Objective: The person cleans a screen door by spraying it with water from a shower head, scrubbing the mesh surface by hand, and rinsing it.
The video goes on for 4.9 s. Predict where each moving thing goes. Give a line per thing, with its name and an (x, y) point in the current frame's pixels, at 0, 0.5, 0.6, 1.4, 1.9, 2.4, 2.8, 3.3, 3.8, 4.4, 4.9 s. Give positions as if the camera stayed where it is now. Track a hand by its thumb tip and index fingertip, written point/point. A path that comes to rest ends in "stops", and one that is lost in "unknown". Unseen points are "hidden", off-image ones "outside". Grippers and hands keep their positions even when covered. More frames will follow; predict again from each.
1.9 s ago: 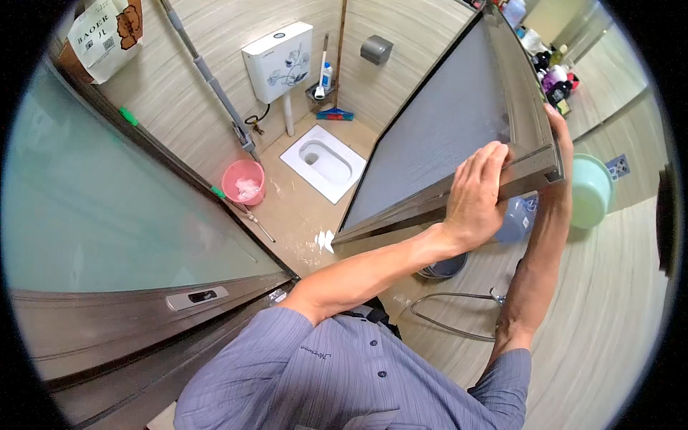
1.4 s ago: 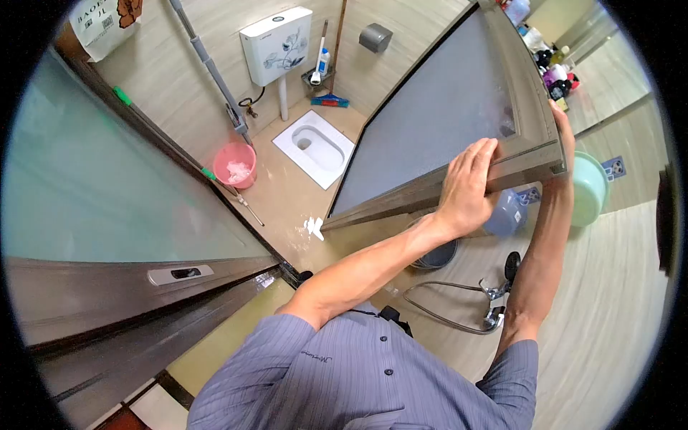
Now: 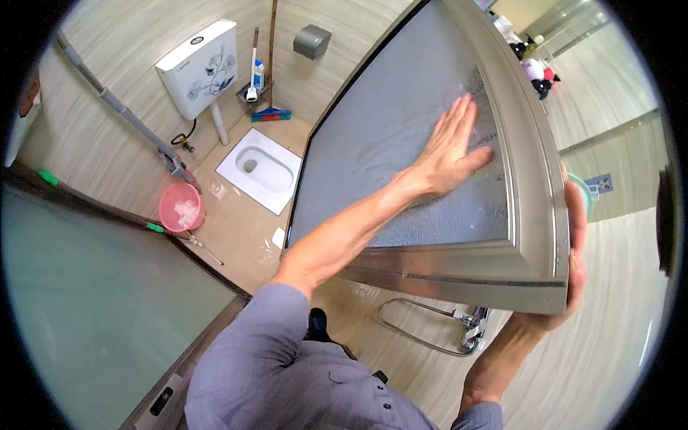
metal-framed mesh screen door: (421, 161) (412, 159) (412, 158) (410, 163) (419, 170) (423, 185) (427, 186) (446, 216) (461, 225) (448, 170) (445, 162)
left hand: (468, 147)/(450, 109) (471, 145)/(453, 100) (442, 129)/(424, 103) (400, 174)/(384, 158) (372, 179)/(356, 178) (390, 286)/(394, 231) (390, 284)/(381, 246) (431, 315)/(420, 279) (516, 213)/(501, 152) (446, 124)/(424, 95) (454, 84)/(431, 59)
right hand: (588, 256)/(571, 185) (578, 249)/(572, 203) (579, 252)/(570, 202) (582, 259)/(574, 189) (579, 256)/(574, 187) (591, 258)/(569, 189) (515, 261)/(543, 247) (551, 314)/(566, 297) (544, 326)/(568, 299) (534, 336)/(559, 308) (528, 346)/(552, 316)

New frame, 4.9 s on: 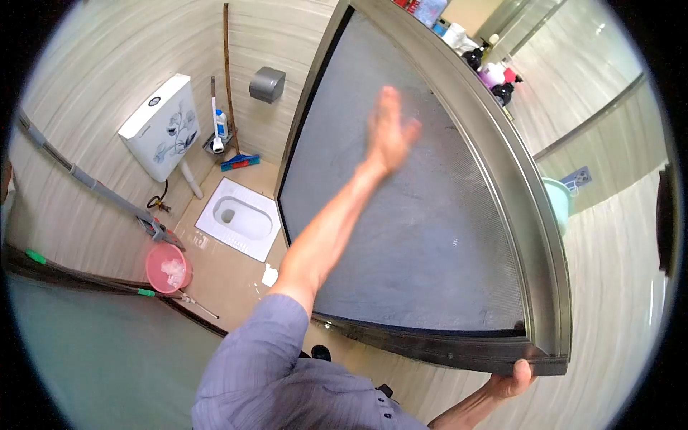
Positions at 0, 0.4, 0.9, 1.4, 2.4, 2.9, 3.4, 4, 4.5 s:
metal-framed mesh screen door: (414, 204) (408, 199) (397, 194) (400, 188) (407, 189) (402, 192) (411, 205) (410, 212) (419, 232)
left hand: (412, 121)/(386, 95) (417, 111)/(395, 80) (358, 105)/(343, 100) (326, 118)/(316, 126) (347, 50)/(334, 53) (452, 154)/(426, 98) (321, 222)/(314, 228) (333, 204)/(325, 209) (370, 213)/(353, 204)
right hand: (520, 366)/(542, 330) (515, 375)/(542, 344) (510, 384)/(534, 350) (505, 389)/(525, 372) (507, 387)/(526, 365) (510, 383)/(529, 357) (514, 362)/(532, 334) (518, 363)/(534, 327) (514, 376)/(528, 340)

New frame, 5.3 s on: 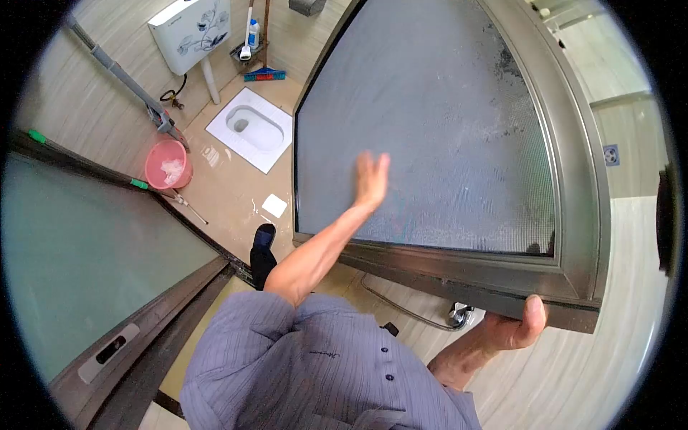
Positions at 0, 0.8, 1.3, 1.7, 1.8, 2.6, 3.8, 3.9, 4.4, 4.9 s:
metal-framed mesh screen door: (443, 153) (434, 163) (447, 172) (449, 166) (448, 161) (450, 151) (437, 106) (437, 106) (429, 97) (410, 87)
left hand: (393, 158)/(371, 150) (462, 228)/(457, 170) (417, 208)/(400, 175) (408, 242)/(420, 199) (431, 245)/(447, 202) (500, 166)/(508, 105) (402, 155)/(384, 138) (409, 153)/(389, 133) (406, 144)/(389, 112) (405, 141)/(394, 110)
right hand: (539, 303)/(539, 269) (542, 296)/(545, 264) (540, 296)/(539, 264) (534, 303)/(543, 264) (535, 305)/(547, 259) (526, 311)/(545, 269) (567, 255)/(584, 224) (565, 254)/(583, 225) (593, 261)/(610, 250) (502, 10)/(529, 9)

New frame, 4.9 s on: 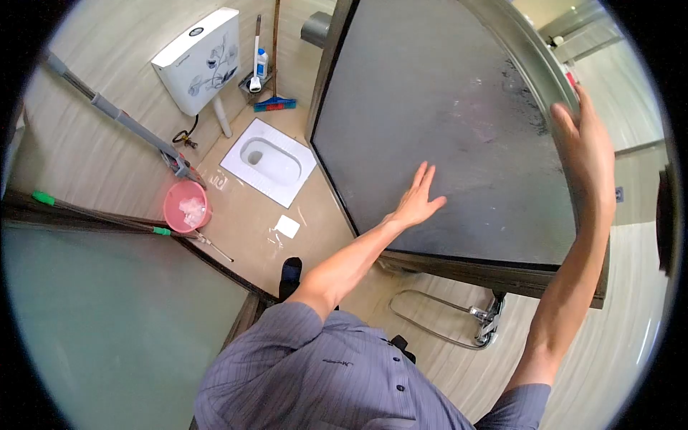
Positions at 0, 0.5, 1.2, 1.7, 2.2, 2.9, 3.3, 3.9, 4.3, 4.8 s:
metal-framed mesh screen door: (446, 145) (439, 162) (463, 143) (449, 119) (440, 120) (437, 122) (425, 131) (417, 142) (413, 144) (418, 147)
left hand: (444, 201)/(431, 167) (339, 231)/(327, 220) (371, 150)/(350, 143) (456, 49)/(435, 17) (372, 100)/(357, 98) (398, 59)/(375, 48) (344, 119)/(337, 121) (346, 126)/(334, 116) (338, 125)/(330, 125) (336, 134)/(329, 139)
right hand: (556, 108)/(576, 96) (535, 71)/(552, 66) (541, 74)/(566, 68) (554, 78)/(571, 75) (584, 94)/(608, 97) (582, 90)/(597, 101) (575, 75)/(588, 81) (531, 71)/(548, 75) (518, 72)/(536, 73) (524, 79)/(544, 79)

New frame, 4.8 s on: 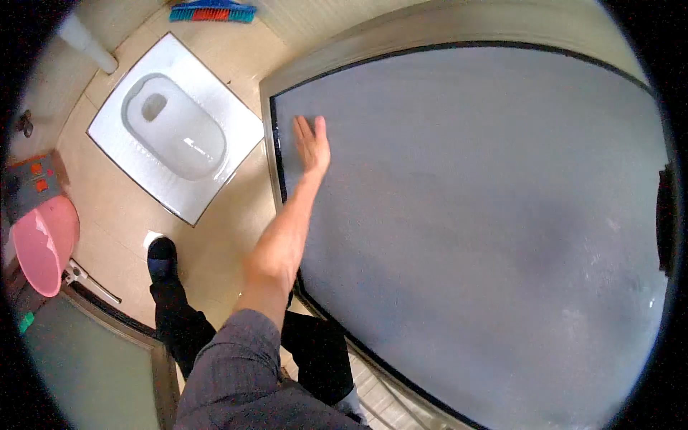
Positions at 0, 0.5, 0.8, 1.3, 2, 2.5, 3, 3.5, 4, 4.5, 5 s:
metal-framed mesh screen door: (473, 220) (493, 251) (532, 253) (460, 213) stops
left hand: (321, 118)/(300, 116) (522, 286)/(521, 236) (417, 228)/(381, 201) (396, 247)/(376, 216) (336, 257)/(331, 247) (303, 245)/(306, 242) (275, 232)/(275, 230) (269, 224)/(268, 221) (270, 220)/(270, 216) (268, 216)/(270, 213) (256, 233)/(259, 232)

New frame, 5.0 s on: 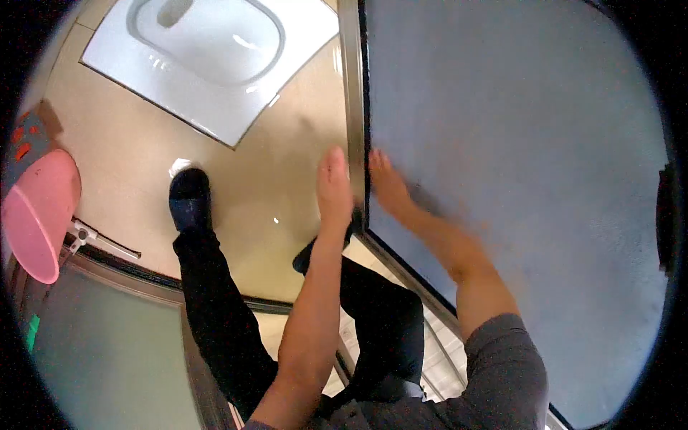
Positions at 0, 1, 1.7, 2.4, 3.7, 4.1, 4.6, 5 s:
metal-framed mesh screen door: (514, 172) (514, 172) (514, 172) (514, 172) (514, 172) (616, 379) hidden hidden
left hand: (337, 151)/(334, 150) (338, 185)/(327, 173) (417, 246)/(390, 219) (407, 303)/(384, 278) (610, 372)/(628, 346) (541, 405)/(564, 399) outside/(560, 429) unknown
right hand: (382, 180)/(372, 159) (385, 246)/(378, 232) (424, 253)/(415, 232) (450, 275)/(441, 253) (545, 425)/(546, 421) (556, 414)/(561, 405) (554, 421)/(559, 413) outside/(555, 423)

